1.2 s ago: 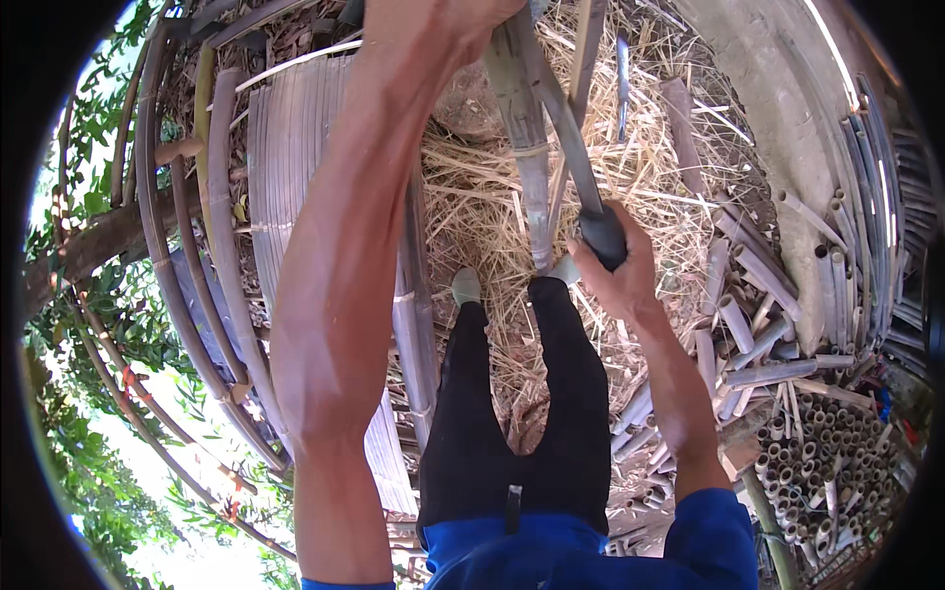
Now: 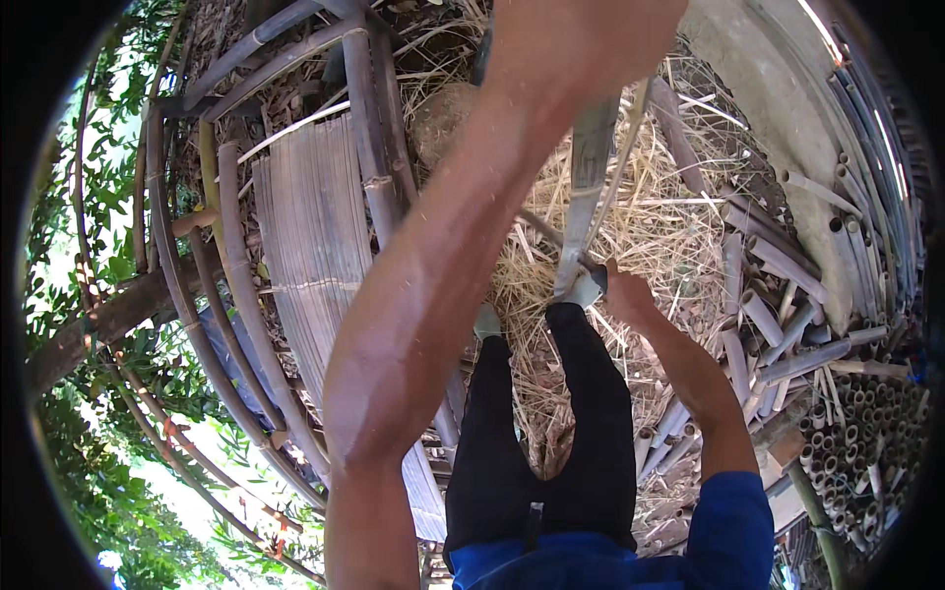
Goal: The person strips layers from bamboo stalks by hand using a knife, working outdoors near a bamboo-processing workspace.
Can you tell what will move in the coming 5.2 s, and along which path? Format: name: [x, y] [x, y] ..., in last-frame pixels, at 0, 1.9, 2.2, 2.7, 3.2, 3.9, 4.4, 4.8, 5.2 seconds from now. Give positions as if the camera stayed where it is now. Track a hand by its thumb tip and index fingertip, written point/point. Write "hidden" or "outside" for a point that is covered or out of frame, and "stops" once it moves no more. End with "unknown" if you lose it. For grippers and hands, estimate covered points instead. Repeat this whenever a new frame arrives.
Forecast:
machete knife with black handle: [582, 260] [667, 410] [674, 407] [706, 447] hidden hidden hidden hidden hidden
long bamboo strip with pale inner side: [629, 140] [713, 273] stops
right hand: [604, 293]/[610, 270] [648, 439]/[663, 427] [651, 438]/[665, 426] [675, 482]/[700, 458] unknown

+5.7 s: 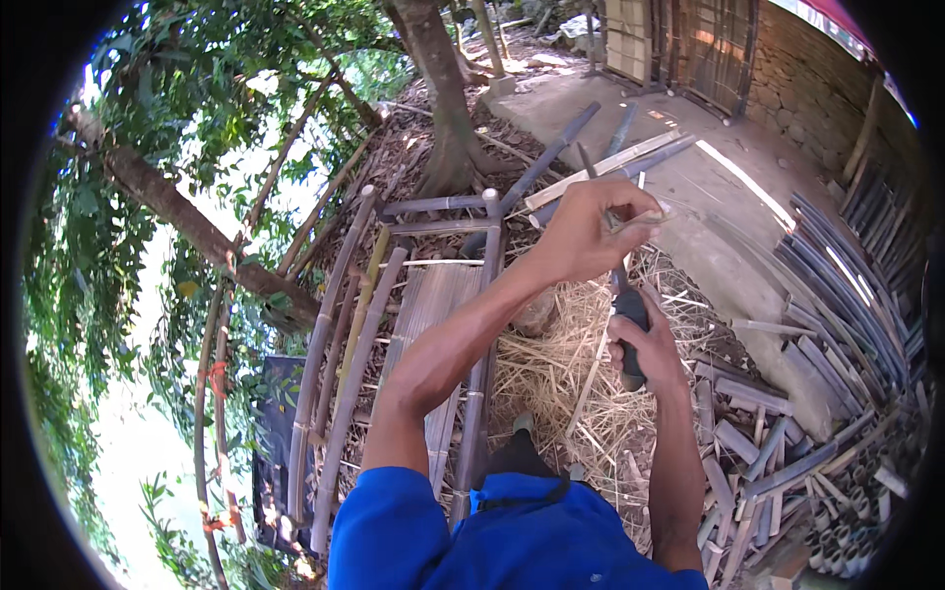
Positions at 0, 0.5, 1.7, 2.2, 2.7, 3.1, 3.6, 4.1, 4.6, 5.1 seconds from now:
machete knife with black handle: [620, 280] [623, 282] [574, 177] [566, 255] [575, 263] [586, 309] [587, 316] [586, 356] [587, 352] [588, 428]
long gray-green bamboo strip: [635, 224] [654, 217] hidden [533, 210] [542, 218] [552, 229] [556, 234] [568, 281] [568, 300] [565, 286]
left hand: [659, 241]/[661, 217] [684, 226]/[683, 218] unknown
right hand: [612, 319]/[618, 294] [622, 318]/[629, 298] [571, 219]/[583, 209] [565, 284]/[578, 276] [578, 290]/[586, 288] [590, 333]/[598, 331] [585, 329]/[598, 326] [586, 368]/[591, 366] [585, 368]/[592, 360] [586, 433]/[588, 436]

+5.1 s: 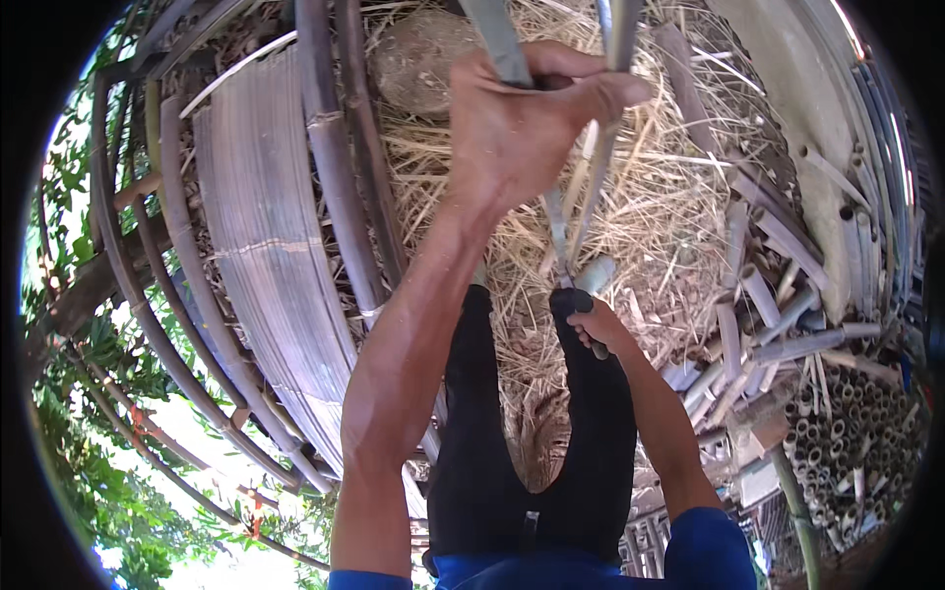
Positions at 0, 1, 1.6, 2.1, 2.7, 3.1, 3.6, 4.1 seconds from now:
machete knife with black handle: [576, 299] [614, 319] [620, 311] [647, 326] [707, 299] [586, 437] [373, 406] [257, 364]
long gray-green bamboo strip: [529, 81] hidden hidden hidden hidden [294, 507] [369, 464] [324, 445]
right hand: [575, 315]/[577, 311] [607, 345]/[620, 319] [619, 352]/[633, 325] [664, 352]/[670, 325] [692, 355]/[711, 332] [578, 472]/[594, 424] [429, 466]/[411, 409] [288, 423]/[254, 357]

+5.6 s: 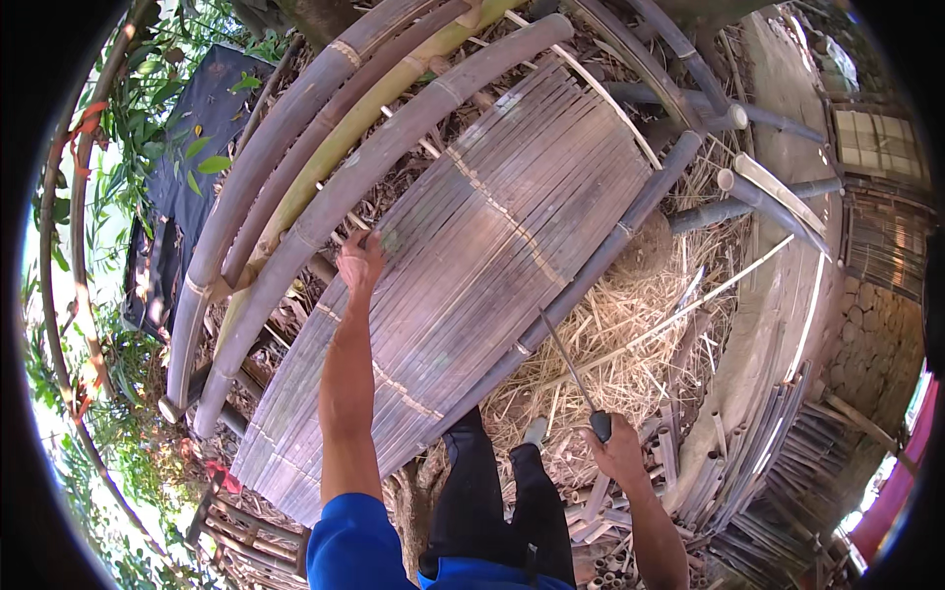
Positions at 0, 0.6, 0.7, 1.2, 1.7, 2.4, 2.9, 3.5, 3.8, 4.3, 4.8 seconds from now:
machete knife with black handle: [583, 392] [580, 398] [579, 397] [626, 397] [641, 408] [714, 403] [766, 420] [743, 481] [721, 499] [756, 519] hidden
long bamboo strip with pale inner side: [679, 314] [679, 314] [679, 314] [679, 314] [679, 314] [736, 352] [845, 344] [886, 428] hidden [893, 458] [849, 528]
left hand: [378, 234]/[371, 233] [371, 234]/[363, 235] [372, 234]/[360, 231] [550, 339]/[548, 332] [614, 347]/[614, 333] [645, 398]/[633, 408] [815, 371]/[827, 334] unknown
right hand: [583, 435]/[604, 423] [579, 438]/[599, 428] [576, 438]/[594, 429] [602, 427]/[605, 424] [627, 427]/[625, 428] [707, 404]/[701, 408] [761, 411]/[763, 414] [716, 489]/[724, 491] [699, 505]/[699, 507] [742, 529]/[750, 517] outside

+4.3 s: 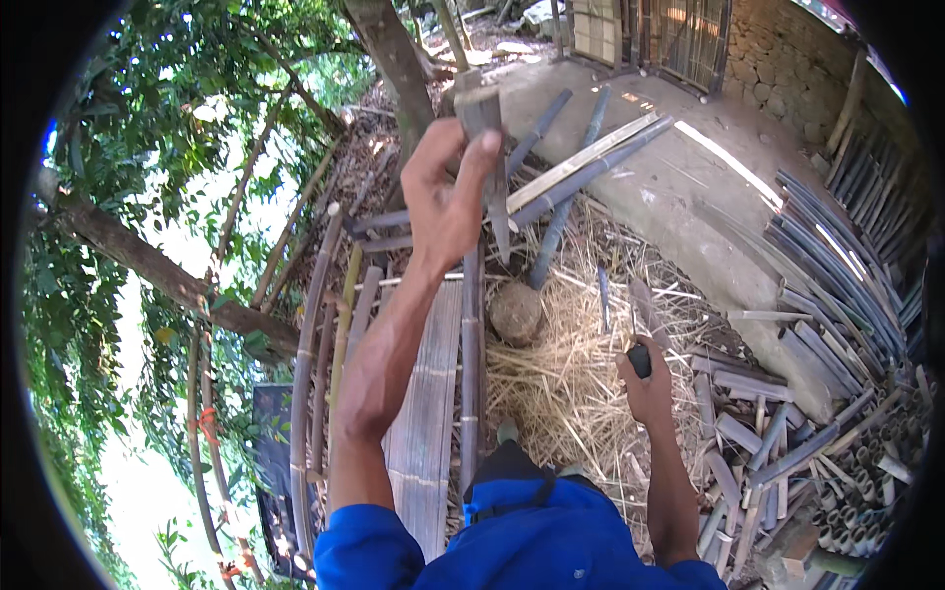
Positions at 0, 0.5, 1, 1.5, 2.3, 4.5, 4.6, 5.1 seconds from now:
machete knife with black handle: [636, 333] [646, 282] [644, 320] [652, 330] [647, 310] [551, 162] [541, 198] [519, 263]
long bamboo strip with pale inner side: [492, 170] [542, 217] [552, 233] [561, 226] [589, 198] [551, 177] [544, 196] [508, 242]
left hand: [492, 139]/[494, 135] [573, 224]/[564, 189] [586, 239]/[589, 207] [597, 238]/[606, 211] [712, 141]/[676, 140] outside [470, 38]/[469, 54] [472, 124]/[469, 133]
right hand: [620, 356]/[634, 340] [638, 365]/[663, 306] [631, 395]/[665, 328] [639, 398]/[667, 337] [633, 349]/[650, 338] [547, 197]/[581, 214] [540, 231]/[568, 238] [521, 276]/[539, 269]

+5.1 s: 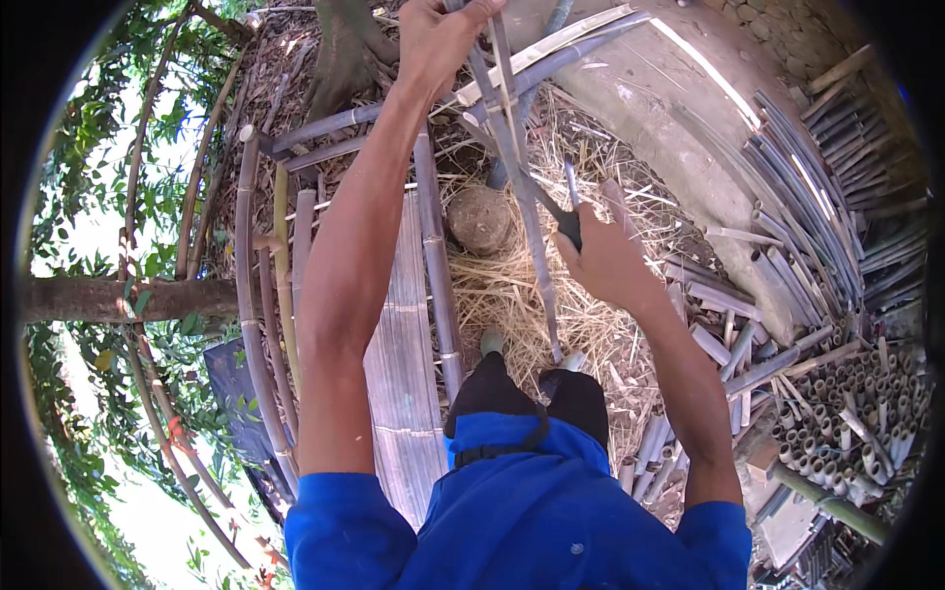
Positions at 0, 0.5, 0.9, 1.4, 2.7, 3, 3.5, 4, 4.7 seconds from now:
machete knife with black handle: [552, 208] [553, 249] [558, 240] [551, 212] [559, 296] [562, 339] [567, 338] [575, 360] [611, 299]
long bamboo strip with pale inner side: [514, 162] [519, 180] [534, 199] [524, 196] [544, 249] [549, 241] [555, 242] [553, 246] [545, 246]
left hand: [500, 0]/[491, 13] outside/[486, 1] [530, 119]/[521, 119] [534, 113]/[525, 120] [559, 202]/[552, 203] [562, 207]/[554, 209] [571, 200]/[563, 199] [566, 199]/[561, 197] [572, 257]/[566, 253]
right hand: [560, 231]/[578, 217] [561, 274]/[575, 258] [564, 268]/[570, 243] [560, 245]/[566, 232] [565, 325]/[565, 316] [563, 359]/[567, 359] [570, 353]/[576, 354] [590, 374]/[593, 367] [597, 324]/[610, 310]

